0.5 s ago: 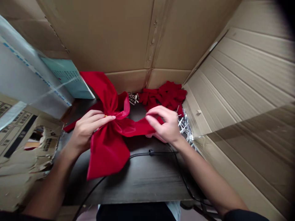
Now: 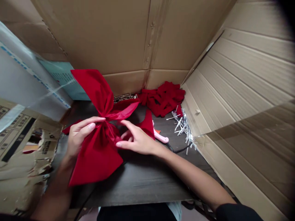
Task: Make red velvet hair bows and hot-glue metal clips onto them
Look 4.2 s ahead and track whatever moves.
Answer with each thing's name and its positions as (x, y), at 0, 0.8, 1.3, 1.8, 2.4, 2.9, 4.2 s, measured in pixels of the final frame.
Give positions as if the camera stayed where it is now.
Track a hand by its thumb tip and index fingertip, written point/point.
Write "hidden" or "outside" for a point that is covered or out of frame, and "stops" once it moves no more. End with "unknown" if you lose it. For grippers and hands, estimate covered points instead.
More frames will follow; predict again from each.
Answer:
large red velvet bow: (105, 122) (114, 131) (128, 132) (130, 130) (128, 134) (126, 133) (129, 134)
small red velvet strip: hidden hidden hidden hidden hidden (160, 111) (143, 135)
left hand: (98, 123)/(103, 120) (110, 131)/(113, 129) (133, 140)/(134, 138) (130, 132)/(125, 130) (132, 137)/(131, 132) (127, 134)/(126, 129) (130, 137)/(131, 128)
right hand: (116, 145)/(118, 120) (121, 137)/(117, 133) (128, 116)/(135, 104) (125, 107)/(127, 106) (124, 116)/(121, 110) (161, 113)/(162, 111) (146, 138)/(149, 133)

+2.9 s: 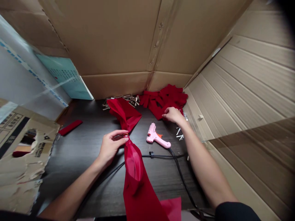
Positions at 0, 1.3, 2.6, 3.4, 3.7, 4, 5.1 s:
large red velvet bow: (128, 137) (131, 138) (139, 147) (140, 148) stops
small red velvet strip: (161, 114) (146, 139) (147, 148) (146, 149) stops
left hand: (130, 138)/(128, 132) (132, 141)/(133, 132) (142, 153)/(144, 142) (144, 155)/(145, 142) (143, 155)/(145, 144) (144, 158)/(147, 147) (143, 157)/(145, 146)
right hand: (163, 116)/(164, 114) (149, 143)/(152, 137) (146, 147)/(147, 148) (144, 147)/(144, 147) (144, 148)/(144, 148) (144, 148)/(145, 149) (144, 147)/(146, 150)

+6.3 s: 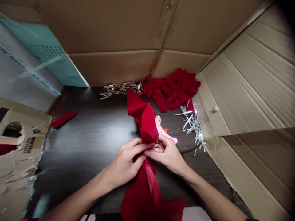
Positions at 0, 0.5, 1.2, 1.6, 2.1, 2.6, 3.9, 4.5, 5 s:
large red velvet bow: (145, 151) (144, 152) (148, 148) (140, 143) (144, 148) (146, 150) (148, 153) (140, 142) (142, 144)
small red velvet strip: (141, 154) (140, 153) (138, 143) (133, 139) (141, 145) (145, 150) (151, 161) (138, 141) (140, 144)
left hand: (144, 155)/(158, 144) (147, 158)/(144, 131) (153, 152)/(146, 146) (143, 143)/(140, 145) (145, 150)/(145, 155) (144, 151)/(146, 147) (142, 158)/(149, 161) (141, 143)/(138, 131) (146, 148)/(143, 139)
right hand: (145, 153)/(152, 146) (146, 148)/(156, 139) (148, 144)/(155, 142) (159, 157)/(156, 160) (149, 148)/(139, 141) (151, 148)/(149, 151) (153, 152)/(150, 159) (158, 154)/(150, 159) (143, 144)/(146, 146)

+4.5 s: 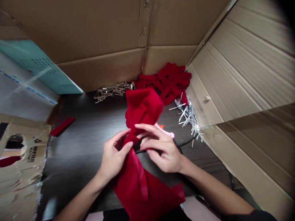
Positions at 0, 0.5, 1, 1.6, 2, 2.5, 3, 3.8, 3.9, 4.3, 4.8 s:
large red velvet bow: (134, 140) (136, 142) (137, 144) (137, 146) (137, 155) (138, 153) (139, 158) (139, 158) (139, 159) (140, 160) (139, 151)
small red velvet strip: (132, 140) (135, 143) (137, 145) (139, 147) (141, 154) (142, 153) (142, 160) (141, 156) (141, 158) (141, 160) (141, 153)
left hand: (135, 141)/(132, 130) (140, 145)/(137, 137) (139, 145)/(141, 140) (137, 145)/(141, 140) (139, 158)/(141, 146) (139, 156)/(141, 146) (138, 161)/(142, 154) (137, 162)/(140, 152) (137, 165)/(139, 152) (141, 162)/(141, 148) (141, 153)/(140, 148)
right hand: (150, 149)/(142, 155) (137, 142)/(140, 144) (137, 146)/(143, 146) (141, 148)/(144, 150) (140, 155)/(143, 160) (141, 153)/(147, 161) (142, 159)/(150, 167) (141, 160)/(148, 160) (140, 162)/(148, 161) (141, 161)/(150, 157) (138, 154)/(148, 153)

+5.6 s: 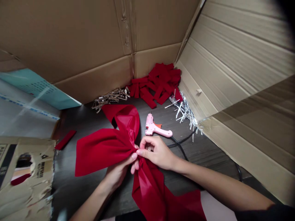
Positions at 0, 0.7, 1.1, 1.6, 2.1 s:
left hand: (138, 152)/(139, 159) (134, 152)/(136, 160) (133, 151)/(134, 161) (136, 150)/(140, 150) (134, 151)/(134, 156)
right hand: (135, 151)/(143, 152) (138, 157)/(141, 152) (138, 152)/(140, 149) (139, 152)/(143, 150) (136, 155)/(138, 147)

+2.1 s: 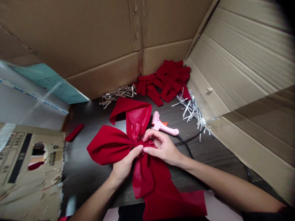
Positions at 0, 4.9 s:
large red velvet bow: (141, 145) (129, 146)
small red velvet strip: (142, 145) (127, 146)
pink hot glue gun: (160, 125) (201, 108)
left hand: (140, 146)/(140, 150) (123, 149)/(124, 147)
right hand: (143, 149)/(145, 142) (187, 114)/(189, 110)

